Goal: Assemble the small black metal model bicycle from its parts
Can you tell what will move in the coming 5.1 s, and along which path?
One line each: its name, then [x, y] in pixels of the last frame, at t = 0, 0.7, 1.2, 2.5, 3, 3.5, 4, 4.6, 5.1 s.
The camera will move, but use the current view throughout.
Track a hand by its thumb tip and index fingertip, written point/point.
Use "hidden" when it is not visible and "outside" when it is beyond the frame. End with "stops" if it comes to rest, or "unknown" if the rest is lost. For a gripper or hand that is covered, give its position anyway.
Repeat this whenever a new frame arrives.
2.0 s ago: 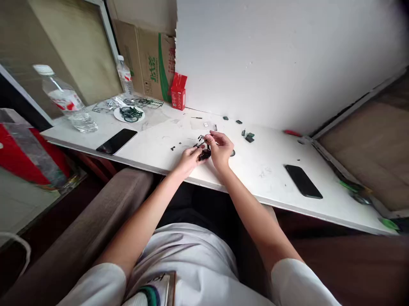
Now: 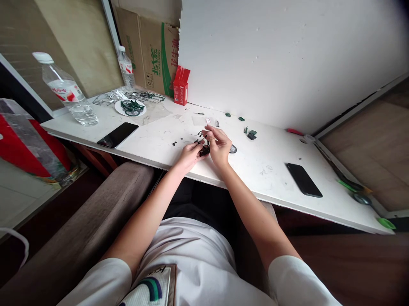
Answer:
small black model bicycle: [203, 145] [203, 142] [187, 133] [197, 139] [197, 141] stops
left hand: [206, 143]/[206, 143] [204, 141]/[203, 141] [184, 134]/[185, 132] [195, 141]/[197, 137] [200, 143]/[201, 143] stops
right hand: [209, 132]/[205, 127] [213, 127]/[210, 125] [215, 146]/[215, 147] [206, 133]/[203, 136] [197, 137]/[193, 141] [198, 138]/[195, 142] stops

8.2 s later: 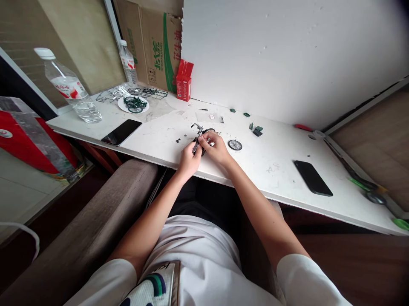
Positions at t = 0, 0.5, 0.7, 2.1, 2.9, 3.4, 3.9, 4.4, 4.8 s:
small black model bicycle: [199, 139] [199, 139] [200, 140] [200, 138] [199, 138] [199, 138] [196, 136] stops
small black screwdriver: hidden hidden hidden hidden hidden [219, 153] [218, 152] [210, 130] [204, 138]
right hand: [198, 137]/[200, 143] [198, 136]/[199, 143] [203, 131]/[201, 140] [201, 134]/[203, 142] [197, 138]/[199, 143] [213, 138]/[213, 142] [220, 151]/[218, 152] [210, 125]/[210, 128] [209, 128]/[207, 132]

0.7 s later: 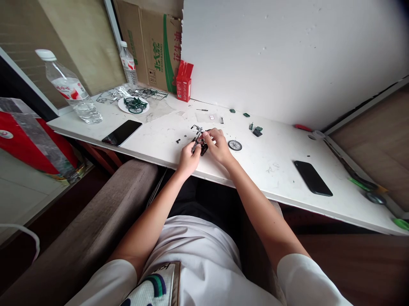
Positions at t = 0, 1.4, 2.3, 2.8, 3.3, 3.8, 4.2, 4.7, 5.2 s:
small black model bicycle: [200, 140] [200, 138] [199, 138] [199, 138] [196, 137] stops
small black screwdriver: hidden hidden hidden [219, 153] [218, 152] [210, 131] [203, 138] stops
right hand: [203, 131]/[201, 140] [201, 135]/[203, 142] [197, 138]/[199, 143] [213, 138]/[213, 143] [220, 152]/[218, 152] [210, 126]/[210, 128] [208, 128]/[206, 132] [208, 132]/[204, 133] [201, 134]/[205, 139]

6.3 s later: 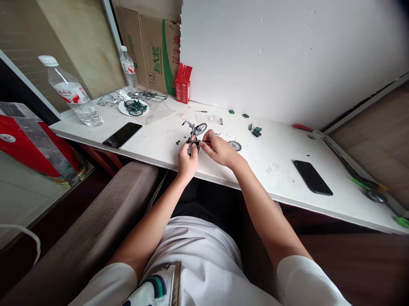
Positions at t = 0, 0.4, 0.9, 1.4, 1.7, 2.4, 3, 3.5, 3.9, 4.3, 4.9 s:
small black model bicycle: [194, 137] [195, 137] [194, 135] [193, 135] [194, 136] [194, 136] [194, 132] [198, 122] [211, 119] [212, 114] [187, 120]
small black screwdriver: [204, 142] [204, 142] [203, 141] [204, 141] [205, 141] [204, 141] [218, 139] hidden hidden hidden [223, 148]
left hand: [194, 144]/[197, 137] [195, 144]/[198, 138] [196, 143]/[198, 136] [195, 143]/[197, 137] [196, 143]/[198, 137] [195, 144]/[198, 137] [193, 140]/[195, 134] [203, 129]/[203, 124] [204, 119]/[206, 117] [200, 119]/[194, 119] [189, 124]/[189, 125]
right hand: [200, 142]/[204, 143] [201, 143]/[207, 147] [201, 142]/[204, 145] [199, 140]/[206, 146] [200, 139]/[207, 145] [200, 142]/[207, 146] [219, 139]/[222, 145] [211, 137]/[210, 133] [204, 139]/[207, 119] [208, 135]/[209, 117] [226, 119]/[223, 118]

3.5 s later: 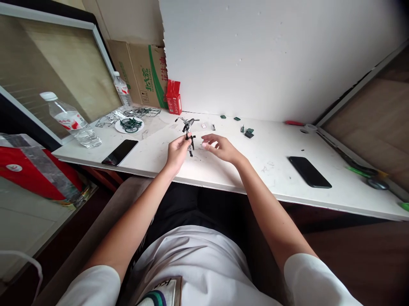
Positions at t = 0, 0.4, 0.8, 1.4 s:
small black model bicycle: [189, 133] [199, 128] [198, 124] [178, 131]
left hand: [193, 138]/[193, 133] [192, 129]/[195, 126] [189, 130]/[185, 129] [180, 135]/[181, 136]
right hand: [202, 145]/[202, 140] [194, 148]/[196, 128] [196, 144]/[197, 127] [213, 127]/[211, 126]

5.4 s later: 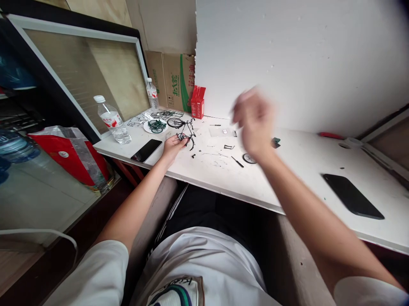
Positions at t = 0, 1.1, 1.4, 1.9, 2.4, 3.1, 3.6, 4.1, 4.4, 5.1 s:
small black model bicycle: [184, 132] [206, 141] [206, 142] [207, 142] [208, 141] [208, 141] [190, 134] [188, 133] [189, 134] [197, 137]
left hand: [189, 138]/[185, 136] [210, 149]/[206, 144] [211, 150]/[207, 145] [208, 149]/[208, 145] [209, 146]/[209, 146] [209, 146]/[209, 146] [190, 132]/[189, 135] [187, 131]/[187, 135] [188, 132]/[188, 136] [195, 138]/[195, 139]
right hand: [229, 111]/[217, 124] [208, 148]/[208, 148] [208, 149]/[208, 149] [208, 149]/[209, 150] [209, 151]/[206, 153] [207, 150]/[207, 152] [216, 141]/[214, 143] [216, 146]/[212, 146] [216, 147]/[212, 148] [214, 142]/[211, 144]

